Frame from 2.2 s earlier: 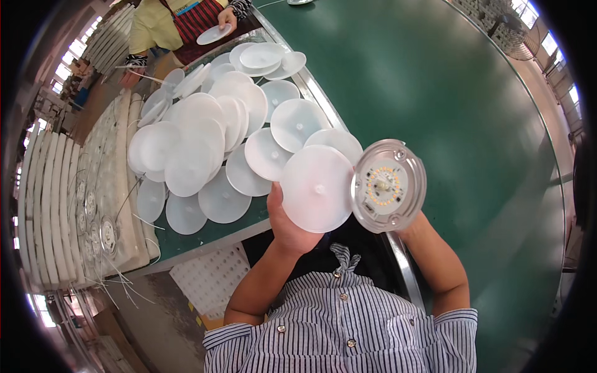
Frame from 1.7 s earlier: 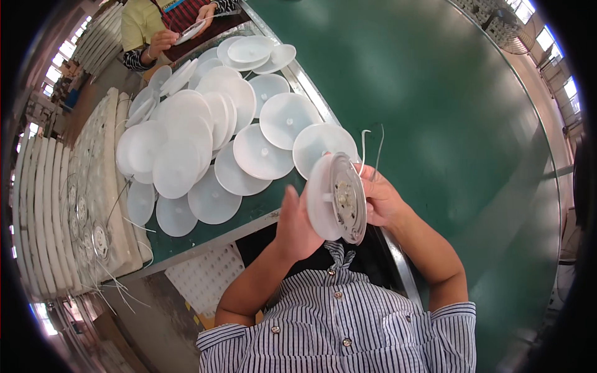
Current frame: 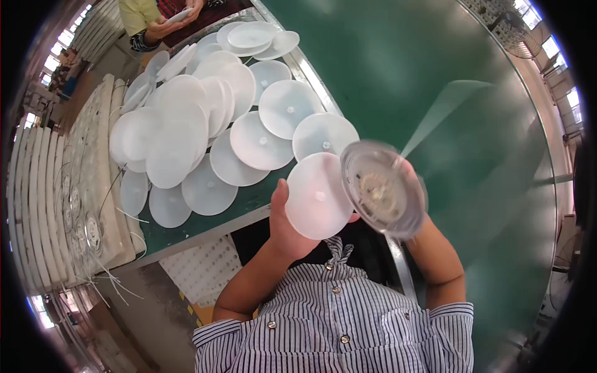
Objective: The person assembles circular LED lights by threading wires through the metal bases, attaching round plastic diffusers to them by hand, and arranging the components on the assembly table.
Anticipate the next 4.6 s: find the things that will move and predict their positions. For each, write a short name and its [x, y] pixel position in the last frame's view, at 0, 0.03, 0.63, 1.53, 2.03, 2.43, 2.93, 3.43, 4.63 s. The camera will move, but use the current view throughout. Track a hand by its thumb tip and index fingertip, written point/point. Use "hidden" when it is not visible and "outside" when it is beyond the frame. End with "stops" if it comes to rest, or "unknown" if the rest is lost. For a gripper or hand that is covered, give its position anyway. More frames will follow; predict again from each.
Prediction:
round metal LED base with wires: [382, 189] [388, 182] [340, 208] [331, 203] [330, 198] [315, 188] [295, 191] [366, 153] [407, 87]
round metal LED base with wires: [92, 233] [92, 233] [92, 233] [92, 233] [92, 233] [92, 233] [92, 233] [92, 233] [93, 204]
left hand: [278, 178]/[334, 162] [277, 179]/[332, 162] [288, 185]/[339, 169] [288, 201]/[344, 164] [286, 191]/[342, 167] [269, 180]/[326, 153] [247, 158]/[326, 148] [287, 156]/[341, 164] [72, 255]/[63, 241]
right hand: [372, 186]/[355, 169] [389, 166]/[360, 149] [346, 218]/[352, 210] [342, 226]/[343, 215] [342, 221]/[346, 211] [317, 199]/[328, 196] [369, 166]/[355, 151] [389, 124]/[383, 121] [287, 247]/[262, 220]

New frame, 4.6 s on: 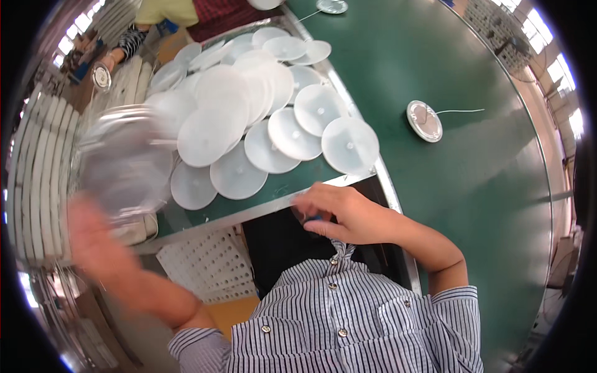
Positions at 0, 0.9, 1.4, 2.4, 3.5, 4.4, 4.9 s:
round metal LED base with wires: [124, 166] [366, 164] [413, 156] [382, 170] [429, 152] [405, 165] [362, 178]
round white plastic diffuser: [350, 145] [350, 145] [350, 145] [339, 176] [332, 156] [326, 167] [330, 171]
left hand: [87, 213]/[79, 198] [345, 143]/[348, 152] [338, 176]/[323, 184] [323, 169]/[338, 156] [289, 129]/[346, 120] [277, 152]/[332, 132] [287, 156]/[338, 139]
right hand: [317, 232]/[298, 205] [357, 207]/[361, 156] [424, 149]/[411, 139] [395, 158]/[375, 151] [429, 146]/[414, 132] [414, 153]/[393, 142] [365, 180]/[370, 179]

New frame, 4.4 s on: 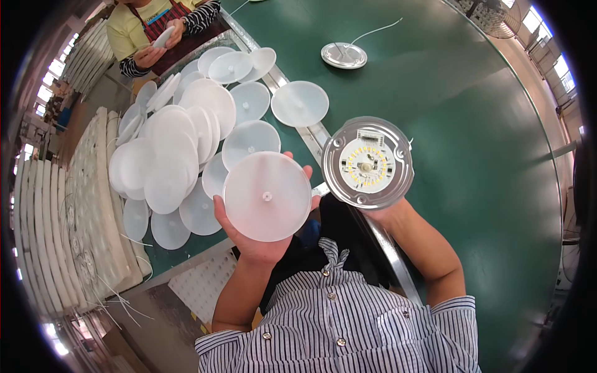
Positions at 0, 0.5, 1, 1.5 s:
round metal LED base with wires: [367, 163] [308, 199] [294, 202] [295, 202]
left hand: [213, 194]/[269, 154] [228, 192]/[280, 158] [245, 194]/[299, 160] [245, 192]/[305, 160]
right hand: [376, 147]/[348, 141] [313, 199]/[319, 196] [296, 211]/[303, 205] [296, 211]/[313, 204]

